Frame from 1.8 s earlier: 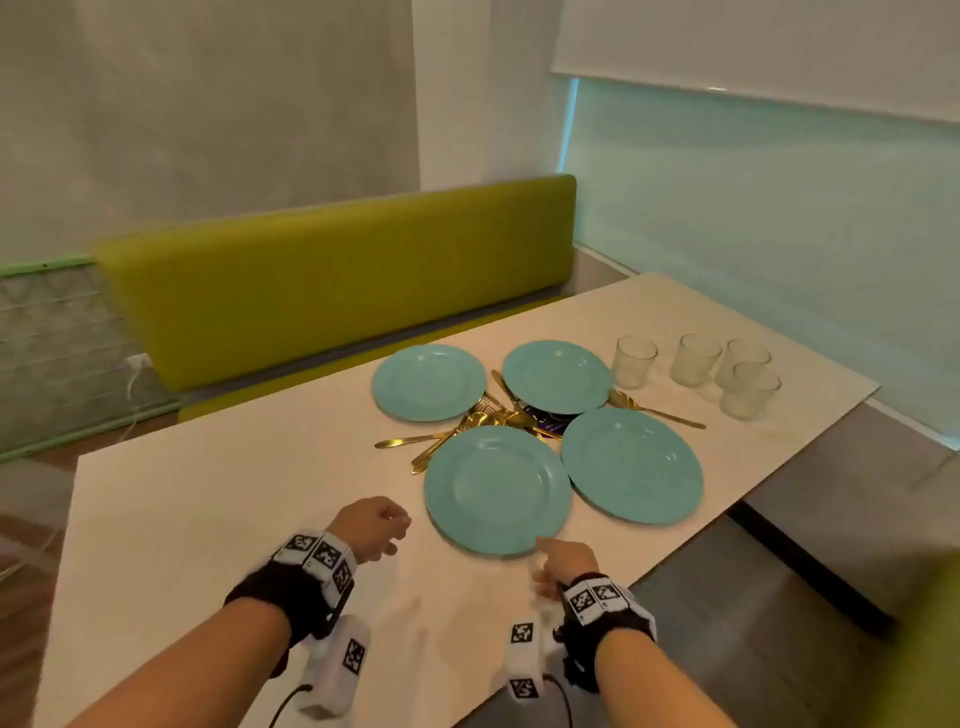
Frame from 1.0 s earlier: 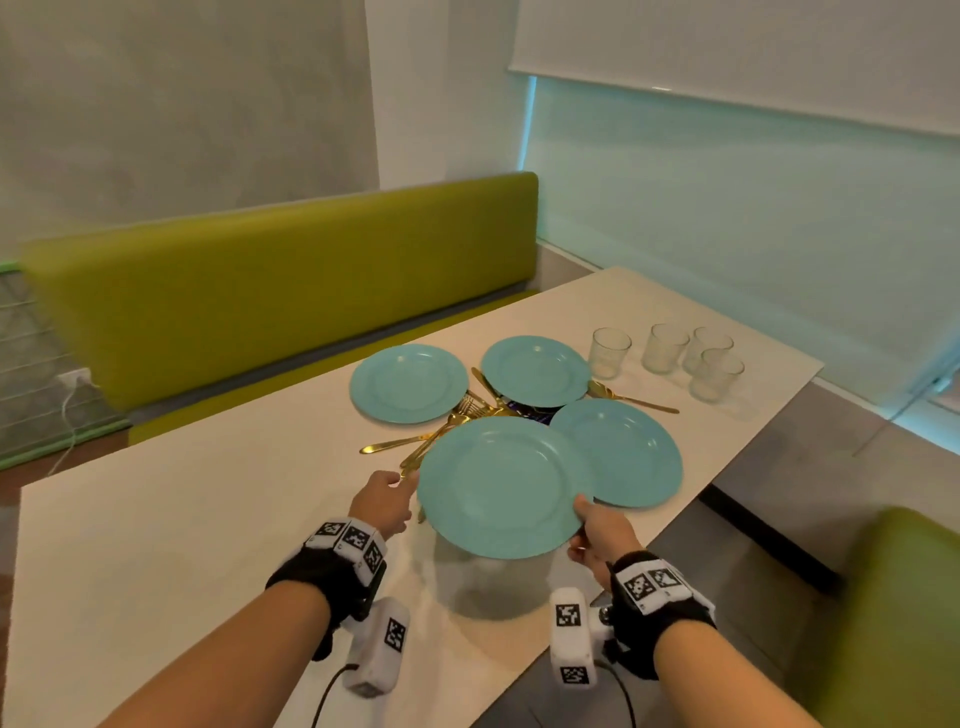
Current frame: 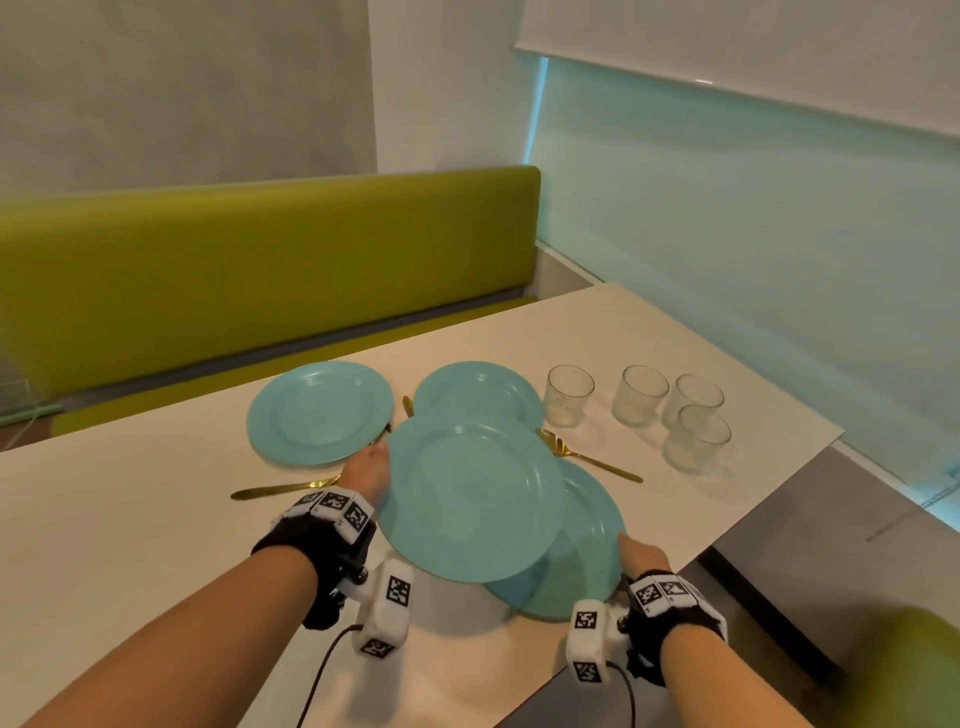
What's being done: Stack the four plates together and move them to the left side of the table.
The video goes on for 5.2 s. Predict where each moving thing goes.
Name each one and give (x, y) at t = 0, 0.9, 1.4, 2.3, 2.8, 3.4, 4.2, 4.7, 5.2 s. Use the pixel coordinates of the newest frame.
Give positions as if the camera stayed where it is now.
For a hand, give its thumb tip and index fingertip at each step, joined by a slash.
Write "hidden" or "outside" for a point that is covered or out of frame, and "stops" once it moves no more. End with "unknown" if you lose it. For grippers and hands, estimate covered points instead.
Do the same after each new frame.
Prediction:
turquoise plate: (471, 494) (488, 485) (428, 466) (434, 438) (413, 416) (419, 437) (414, 425) (394, 450) (274, 510)
turquoise plate: (567, 548) (490, 495) hidden hidden hidden hidden hidden hidden hidden
turquoise plate: (319, 411) (319, 411) (319, 411) (294, 407) (305, 395) hidden hidden hidden hidden
turquoise plate: (478, 392) (478, 392) (478, 392) (478, 392) (478, 392) (478, 392) (498, 389) hidden hidden
left hand: (378, 451)/(381, 456) (379, 431)/(391, 443) (304, 415)/(322, 430) (250, 411)/(254, 420) (260, 384)/(284, 401) (323, 371)/(351, 394) (323, 373)/(349, 395) (259, 391)/(274, 397) (84, 482)/(93, 490)
right hand: (611, 535)/(617, 567) (582, 488)/(572, 507) (495, 444)/(477, 450) (484, 395)/(468, 404) (468, 371)/(447, 388) (493, 391)/(477, 413) (511, 404)/(503, 420) (454, 409)/(434, 424) (292, 451)/(279, 479)

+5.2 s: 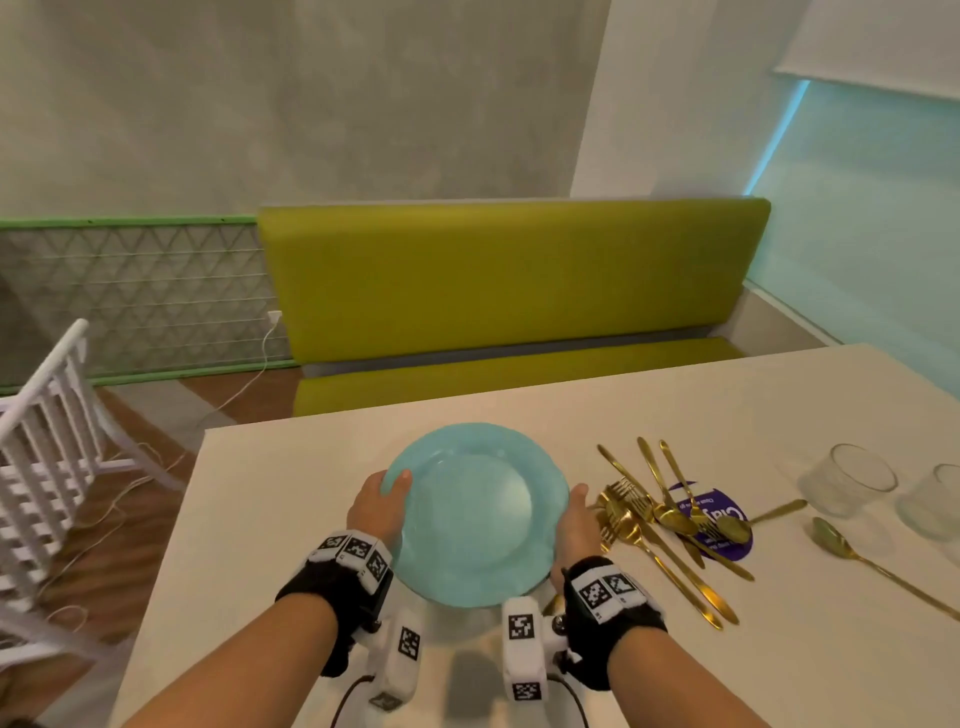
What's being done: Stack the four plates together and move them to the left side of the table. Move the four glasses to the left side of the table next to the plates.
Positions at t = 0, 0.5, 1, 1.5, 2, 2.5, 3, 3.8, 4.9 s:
turquoise plate: (477, 513) (394, 562) (352, 524) (329, 504) (318, 495) (317, 480) stops
clear drinking glass: (847, 480) (847, 480) (847, 480) (847, 480) (847, 480) (847, 480) (843, 481) (805, 428) (764, 417)
left hand: (405, 470)/(398, 475) (308, 520)/(304, 537) (258, 479)/(250, 509) (231, 455)/(232, 491) (306, 433)/(287, 432) (578, 412)/(574, 404) (711, 410)/(704, 405) (821, 466)/(766, 407) (785, 445)/(733, 406)
right hand: (572, 483)/(543, 504) (462, 520)/(459, 549) (405, 479)/(408, 512) (377, 450)/(378, 482) (452, 473)/(448, 489) (799, 516)/(817, 522) (817, 492)/(888, 493) (788, 448)/(804, 423) (904, 492)/outside

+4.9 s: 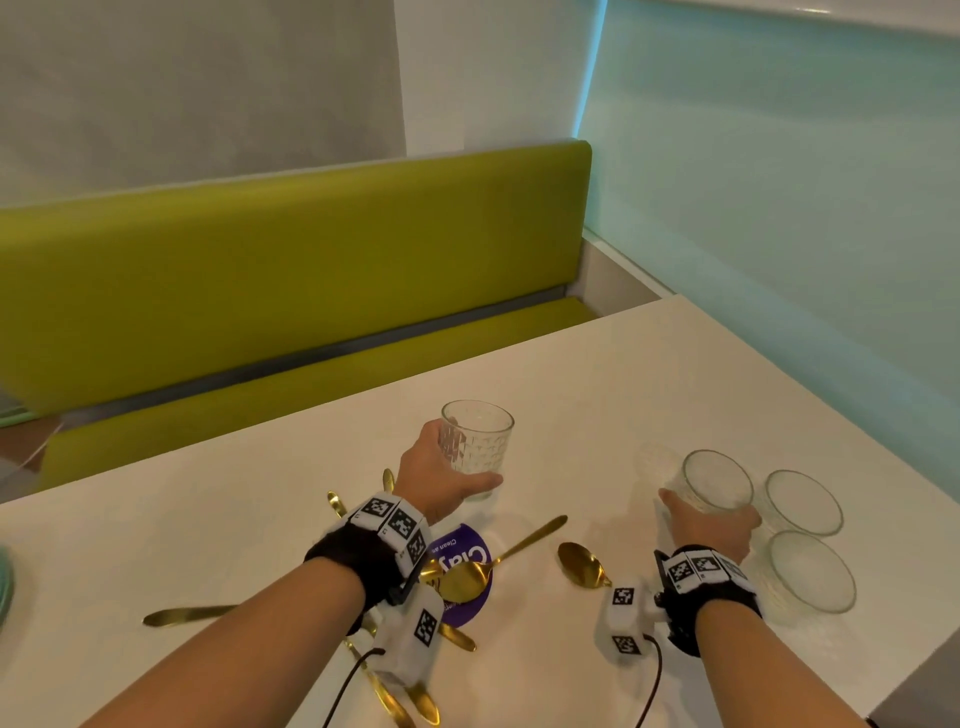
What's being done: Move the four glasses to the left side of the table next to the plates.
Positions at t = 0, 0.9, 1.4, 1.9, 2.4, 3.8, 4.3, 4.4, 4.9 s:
clear drinking glass: (474, 443) (190, 599) outside outside outside outside stops
clear drinking glass: (710, 489) (389, 567) outside outside outside outside stops
clear drinking glass: (801, 575) (801, 575) (801, 575) (801, 575) (801, 575) (801, 575) (801, 575) (801, 575) (779, 574)
left hand: (498, 476)/(456, 427) (235, 649)/(197, 560) outside outside outside (88, 652)/(72, 565) (515, 538)/(503, 487) (539, 535)/(525, 487) (592, 551)/(573, 500)
right hand: (664, 489)/(739, 510) (331, 626)/(397, 560) outside outside outside (407, 693)/(455, 648) (752, 629)/(835, 644) (749, 613)/(843, 625) (733, 589)/(800, 576)

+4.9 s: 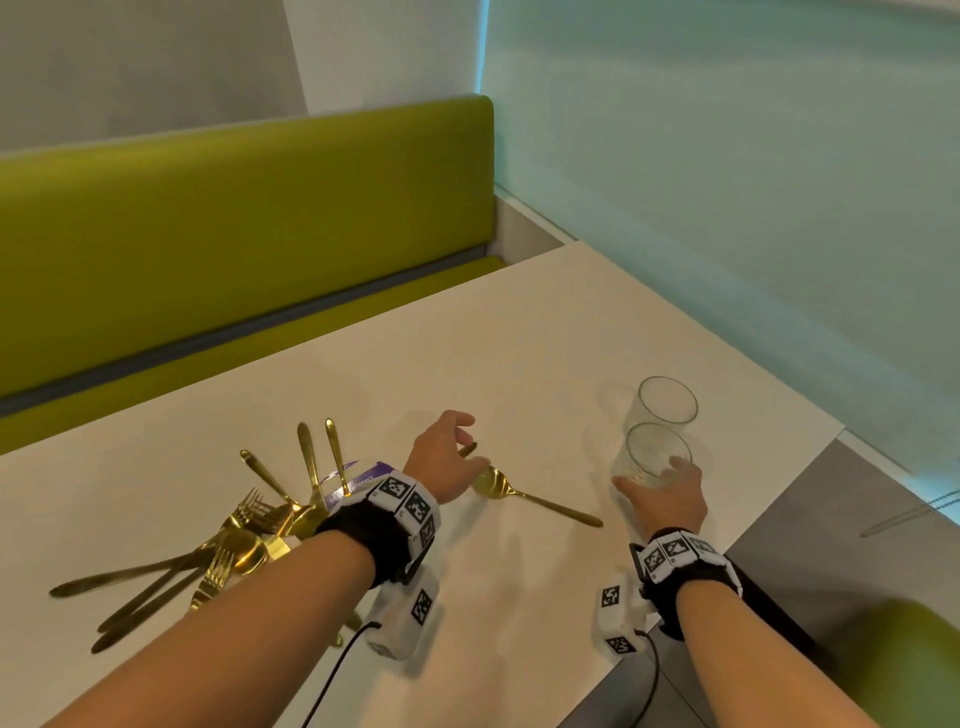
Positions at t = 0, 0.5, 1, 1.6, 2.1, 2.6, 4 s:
clear drinking glass: (651, 459) (543, 431) (515, 419) (459, 417) (381, 474) outside outside
clear drinking glass: (660, 408) (660, 408) (660, 408) (660, 410) (572, 436) outside outside
left hand: (488, 457)/(473, 418) (553, 491)/(522, 416) (535, 462)/(493, 408) (486, 457)/(443, 414) (413, 520)/(366, 456) outside outside
right hand: (616, 478)/(670, 460) (527, 469)/(544, 423) (635, 458)/(682, 459) (628, 428)/(691, 415) (540, 461)/(589, 430) outside/(176, 672) outside

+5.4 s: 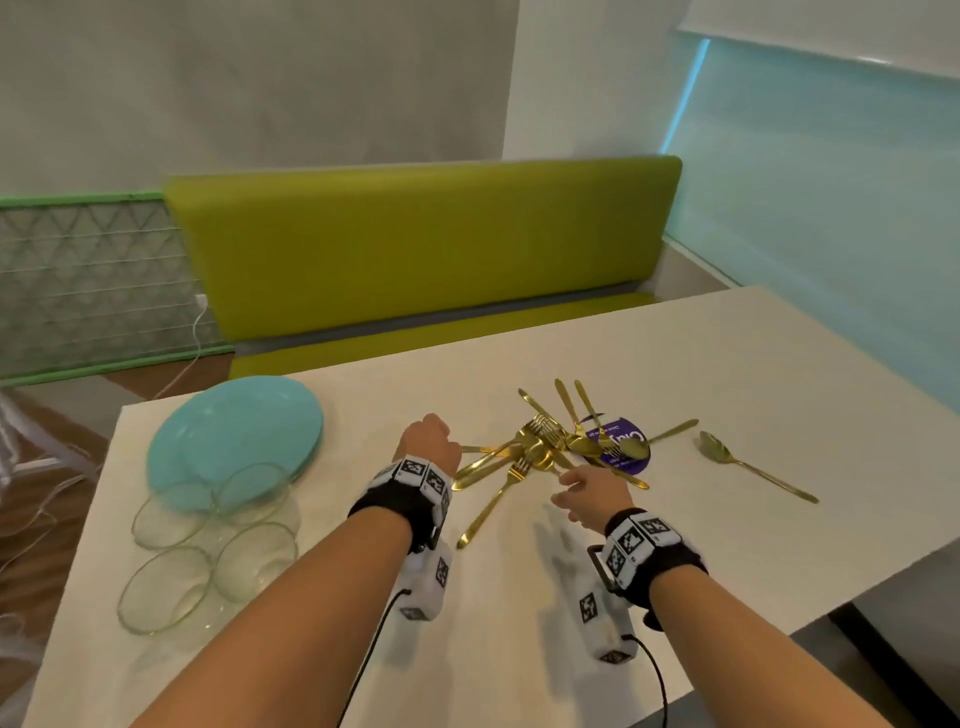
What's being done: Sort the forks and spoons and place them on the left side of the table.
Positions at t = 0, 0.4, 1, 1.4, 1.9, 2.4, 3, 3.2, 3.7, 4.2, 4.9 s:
gold fork: (492, 458) (511, 443) (491, 409) (456, 409) (481, 429) (512, 434) (505, 431) (497, 428) (505, 421) (507, 421) (489, 413)
gold fork: (494, 501) (494, 501) (494, 501) (496, 500) (503, 430) (517, 435) (508, 431) (501, 429) (506, 421) hidden hidden
gold fork: hidden hidden (596, 455) (596, 455) (596, 455) (596, 455) (586, 457) (581, 464) (544, 411) (511, 419) hidden
left hand: (449, 438)/(441, 427) (496, 434)/(495, 431) (483, 414)/(474, 421) (458, 408)/(456, 410) (488, 425)/(493, 429) (514, 437)/(527, 443) (508, 428)/(516, 438) (506, 428)/(512, 435) (516, 421)/(518, 423) (519, 419)/(522, 423) (488, 414)/(498, 416)
right hand: (550, 497)/(559, 485) (563, 468)/(564, 467) (522, 487)/(533, 494) (496, 491)/(507, 501) (497, 430)/(500, 442) (518, 442)/(530, 449) (605, 459)/(600, 470) (600, 472)/(599, 477) (543, 425)/(545, 432) (515, 429)/(519, 436) (601, 417)/(604, 429)

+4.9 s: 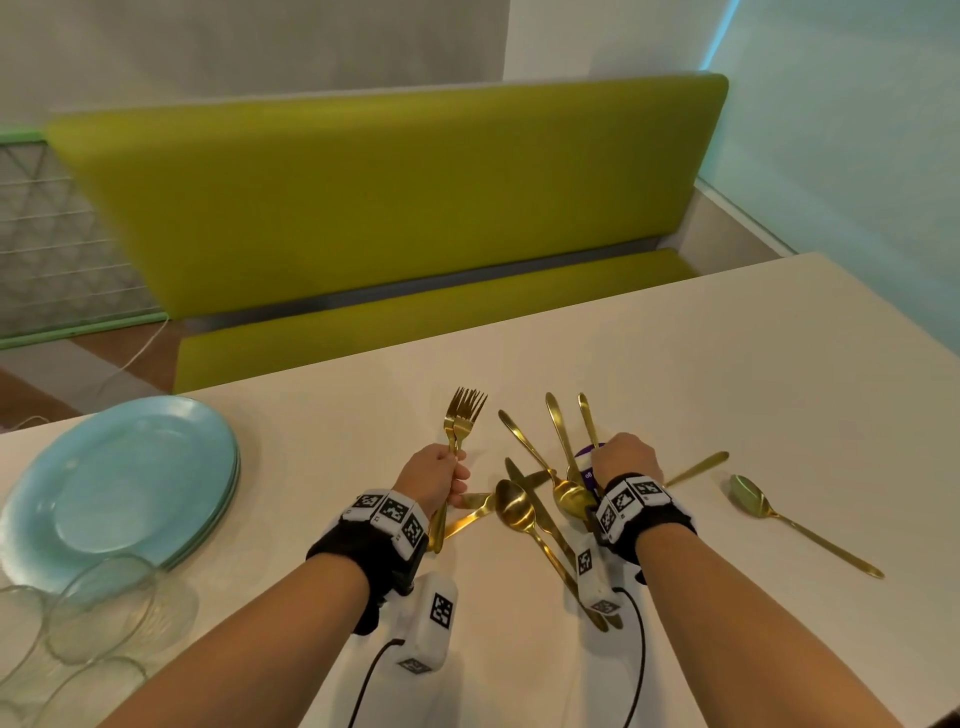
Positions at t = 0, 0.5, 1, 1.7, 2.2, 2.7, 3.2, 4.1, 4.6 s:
gold fork: (453, 450) (429, 439) (453, 551) (451, 491) (441, 491) (451, 494) (431, 488) (409, 451) (478, 558)
gold fork: (593, 432) (531, 425) (478, 518) hidden hidden hidden hidden hidden hidden
gold spoon: (540, 542) (540, 542) (540, 542) (538, 538) (517, 526) (467, 501) (437, 490) (414, 448) (483, 557)
gold spoon: (540, 461) (540, 461) (540, 461) (540, 461) (540, 461) (540, 461) (530, 450) (524, 453) (504, 520)
left hand: (449, 457)/(464, 457) (427, 442)/(440, 438) (482, 543)/(495, 532) (463, 498)/(470, 508) (450, 494)/(458, 504) (462, 491)/(475, 507) (446, 483)/(454, 494) (412, 468)/(422, 458) (510, 553)/(509, 526)
right hand: (601, 452)/(604, 468) (553, 426)/(549, 434) (483, 495)/(475, 490) (540, 544)/(546, 540) (521, 530)/(523, 543) (464, 503)/(465, 510) (513, 465)/(519, 470) (536, 445)/(537, 436) (498, 514)/(497, 503)

